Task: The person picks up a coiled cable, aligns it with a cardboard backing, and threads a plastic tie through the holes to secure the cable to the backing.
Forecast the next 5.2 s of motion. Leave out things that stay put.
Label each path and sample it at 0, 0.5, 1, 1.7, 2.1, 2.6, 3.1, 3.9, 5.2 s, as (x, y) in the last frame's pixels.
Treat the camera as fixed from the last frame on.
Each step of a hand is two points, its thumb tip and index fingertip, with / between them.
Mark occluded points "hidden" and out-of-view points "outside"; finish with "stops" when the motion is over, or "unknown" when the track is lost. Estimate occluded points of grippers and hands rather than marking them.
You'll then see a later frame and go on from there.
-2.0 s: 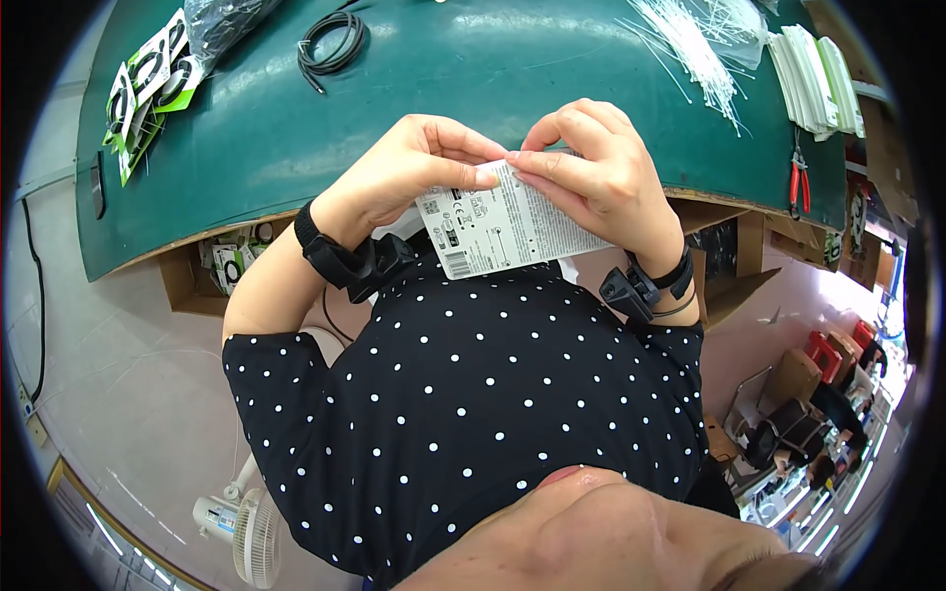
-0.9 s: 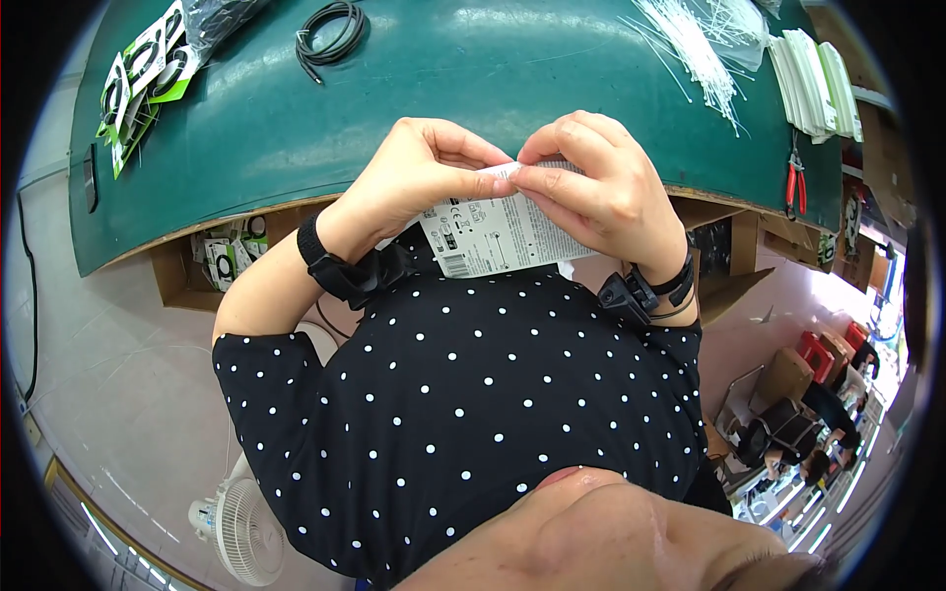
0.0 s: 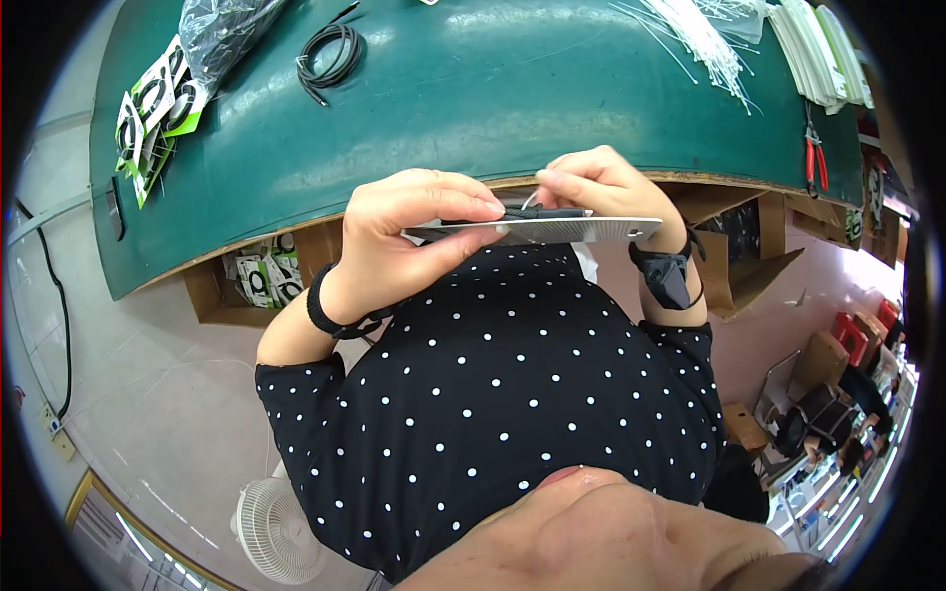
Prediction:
green and white cardboard backing: (532, 230) (524, 209) (534, 228) (533, 242) (531, 244) (529, 245) (530, 244) (527, 243) (525, 250)
coiled black cable: (510, 214) hidden hidden hidden hidden hidden hidden hidden (480, 211)
white plastic zip tie: (531, 198) (511, 144) (518, 160) (519, 194) (518, 194) (515, 194) (513, 195) (512, 194) (522, 228)
left hand: (486, 237)/(491, 212) (475, 214)/(472, 185) (484, 230)/(485, 206) (507, 219)/(510, 199) (507, 222)/(511, 200) (510, 225)/(509, 203) (513, 224)/(509, 206) (511, 223)/(507, 205) (473, 252)/(485, 243)
right hand: (548, 180)/(542, 196) (517, 163)/(506, 169) (510, 171)/(512, 183) (557, 223)/(543, 211) (546, 223)/(539, 210) (544, 232)/(533, 213) (553, 225)/(543, 213) (550, 230)/(535, 211) (525, 215)/(528, 208)

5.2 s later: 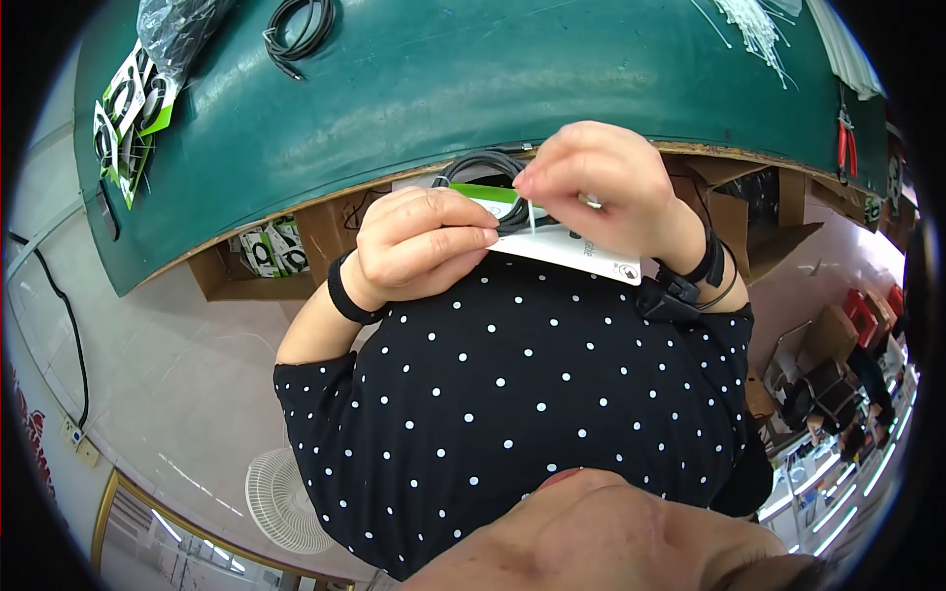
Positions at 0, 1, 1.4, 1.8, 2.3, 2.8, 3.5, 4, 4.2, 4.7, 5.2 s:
green and white cardboard backing: (535, 233) (532, 240) (533, 243) (541, 233) (494, 81) (494, 82) (518, 168) (540, 190) (537, 191) (539, 204) (542, 219)
coiled black cable: (482, 189) (482, 184) (485, 183) (491, 175) (395, 87) (415, 87) (443, 137) (477, 152) (488, 155) stops
white plastic zip tie: (531, 211) (512, 226) (512, 227) (513, 232) (391, 31) (415, 39) (459, 85) (504, 110) (503, 138) (512, 170) (512, 197)
left hand: (476, 235)/(488, 229) (484, 241)/(490, 234) (485, 236)/(487, 231) (493, 220)/(491, 218) (423, 129)/(412, 132) (444, 121)/(436, 123) (458, 185)/(452, 190) (483, 202)/(484, 203) (485, 192)/(480, 185) (481, 199)/(481, 200) (481, 212)/(483, 210)
right hand: (535, 195)/(538, 188) (548, 216)/(531, 194) (545, 220)/(529, 201) (552, 220)/(533, 201) (588, 123)/(592, 111) (472, 129)/(468, 101) (683, 39)/(648, 35) (509, 115)/(497, 113) (522, 122)/(510, 112) (544, 155)/(525, 147) (551, 181)/(526, 164)

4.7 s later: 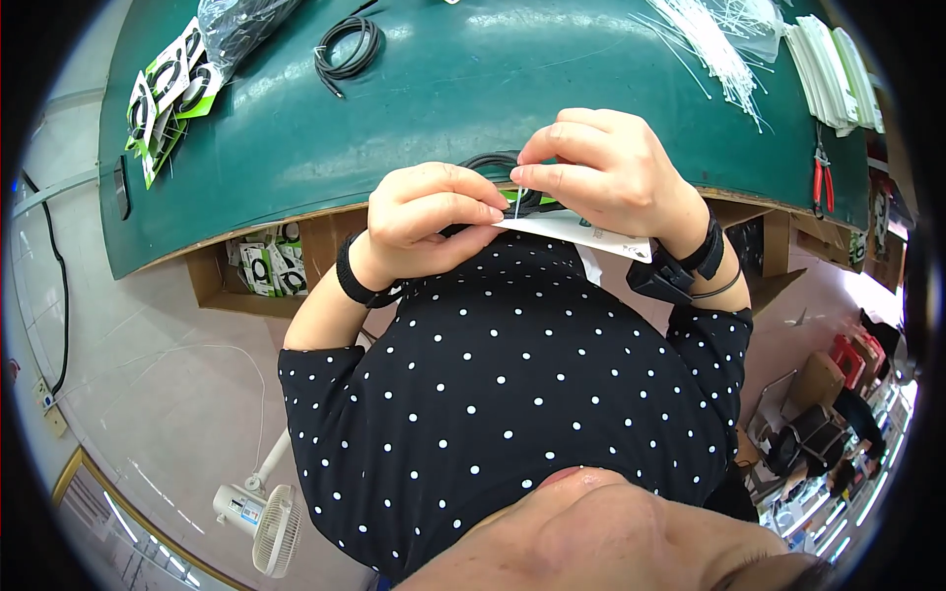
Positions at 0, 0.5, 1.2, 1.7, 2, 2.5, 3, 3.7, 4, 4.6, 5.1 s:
green and white cardboard backing: (540, 223) (541, 235) (543, 239) (534, 176) (510, 107) (497, 99) (517, 113) (512, 136) (519, 145) (520, 175) (520, 183)
coiled black cable: (498, 182) (498, 183) (502, 182) (481, 150) (444, 102) (428, 95) (461, 106) (480, 144) (489, 153) (506, 173) (510, 173)
white plastic zip tie: (520, 192) (518, 213) (515, 236) (493, 142) (457, 100) (477, 154) (499, 173) (513, 167) (522, 173) (519, 203) (520, 203)
left hand: (491, 217)/(493, 214) (490, 227)/(494, 222) (492, 225)/(496, 219) (480, 184)/(472, 178) (457, 140)/(447, 134) (446, 139)/(439, 138) (464, 144)/(453, 137) (492, 191)/(494, 177) (476, 159)/(457, 125) (482, 157)/(491, 131) (488, 158)/(507, 132)
right hand: (546, 183)/(533, 172) (551, 203)/(533, 186) (549, 225)/(536, 209) (661, 69)/(654, 65) (496, 162)/(499, 147) (498, 206)/(488, 171) (489, 177)/(482, 153) (567, 148)/(561, 143) (581, 149)/(586, 147) (526, 162)/(528, 141) (546, 148)/(534, 128)

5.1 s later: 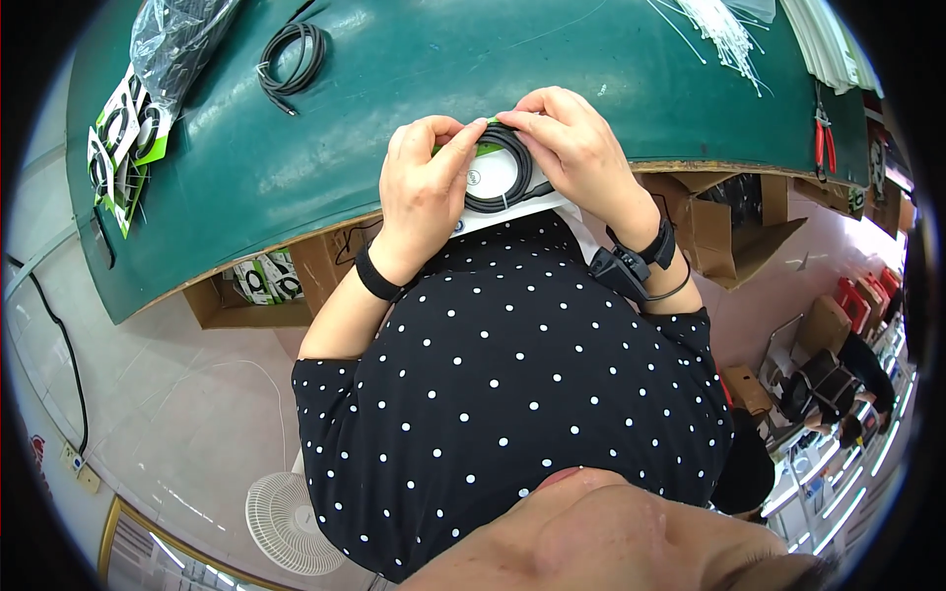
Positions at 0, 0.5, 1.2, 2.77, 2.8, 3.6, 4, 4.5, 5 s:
green and white cardboard backing: (503, 177) (508, 169) (500, 178) (505, 214) (505, 214) (500, 165) (501, 141) (497, 129) (500, 167)
coiled black cable: (491, 168) (491, 172) (493, 175) (502, 211) (502, 211) (484, 202) (478, 188) (470, 176) (486, 176)
white plastic zip tie: (506, 199) (503, 202) (503, 205) (526, 230) (526, 230) hidden hidden (477, 115) (519, 197)
left hand: (464, 153)/(481, 124) (455, 159)/(480, 128) (466, 155)/(480, 131) (497, 208)/(492, 175) (498, 207)/(492, 175) (488, 193)/(483, 155) (477, 180)/(472, 148) (468, 170)/(457, 143) (463, 156)/(456, 127)
right hand: (527, 135)/(512, 116) (542, 160)/(542, 144) (503, 152)/(501, 129) (523, 185)/(514, 165) (524, 185)/(514, 165) (531, 180)/(501, 168) (533, 171)/(499, 157) (525, 166)/(506, 150) (519, 155)/(504, 132)

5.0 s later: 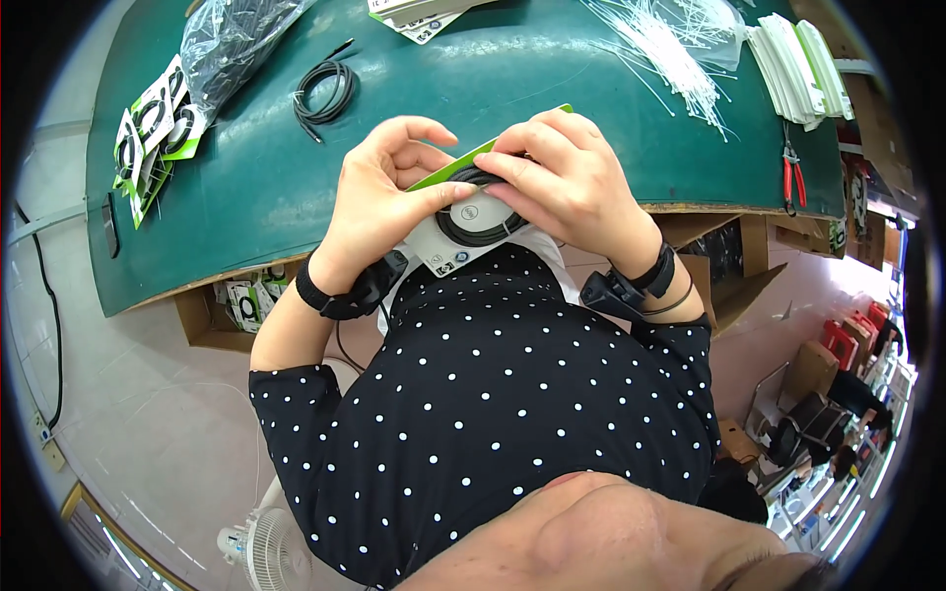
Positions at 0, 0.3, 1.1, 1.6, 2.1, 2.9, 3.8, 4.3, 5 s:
green and white cardboard backing: (491, 199) (493, 185) (482, 198) (485, 203) (499, 256) (488, 251) (483, 244) stops
coiled black cable: (479, 207) (479, 198) (469, 212) (467, 223) (482, 271) hidden hidden hidden hidden
white plastic zip tie: (506, 228) (504, 219) (485, 230) (485, 243) (486, 220) (488, 182) (479, 187) stops
white plastic zip tie: hidden hidden hidden (617, 78) (587, 110) hidden hidden hidden hidden
left hand: (461, 190)/(458, 166) (462, 187)/(458, 161) (447, 207)/(448, 188) (439, 220)/(442, 198) (452, 262)/(457, 234) (448, 302)/(464, 282) (449, 286)/(461, 273) stops
right hand: (507, 190)/(496, 168) (505, 181)/(500, 158) (646, 79)/(649, 77) (634, 63)/(620, 50) (591, 101)/(581, 89) (526, 222)/(513, 211) unknown

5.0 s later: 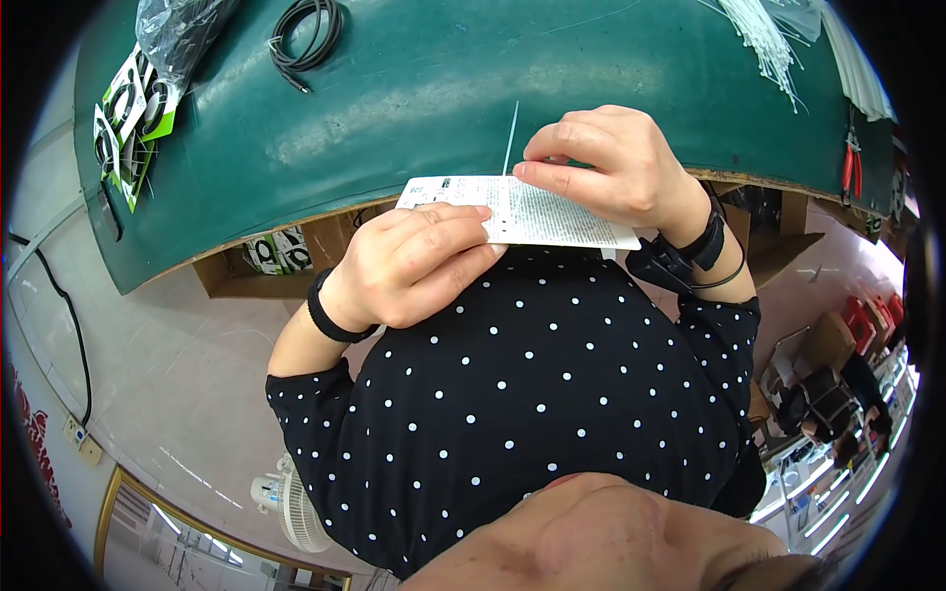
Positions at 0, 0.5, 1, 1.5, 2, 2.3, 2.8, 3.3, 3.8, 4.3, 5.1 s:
green and white cardboard backing: (516, 210) (517, 209) (517, 209) (517, 211) (517, 211) (518, 199) (519, 201) (528, 200) (526, 236) (524, 241) (528, 193)
coiled black cable: hidden hidden hidden hidden hidden (511, 221) (510, 223) (520, 211) (511, 241) (507, 244) (503, 213)
white plastic zip tie: (511, 139) (511, 139) (512, 136) (511, 133) (511, 135) (512, 122) hidden hidden hidden hidden (530, 246)
white plastic zip tie: hidden hidden hidden (530, 118) (519, 130) (513, 137) (510, 138) (513, 199) (515, 252) hidden hidden
left hand: (475, 258)/(488, 244) (476, 260)/(490, 245) (477, 250)/(490, 243) (476, 254)/(488, 241) (473, 246)/(486, 236) (467, 227)/(483, 222) (470, 225)/(483, 221) (478, 217)/(489, 206) (487, 242)/(497, 225) (483, 248)/(491, 231) (471, 201)/(473, 172)
right hand: (553, 183)/(538, 170) (547, 183)/(530, 164) (539, 178)/(525, 167) (535, 179)/(526, 172) (529, 179)/(522, 174) (531, 170)/(520, 167) (525, 175)/(520, 174) (525, 188)/(523, 183) (532, 222)/(530, 217) (527, 225)/(523, 217) (557, 186)/(531, 149)

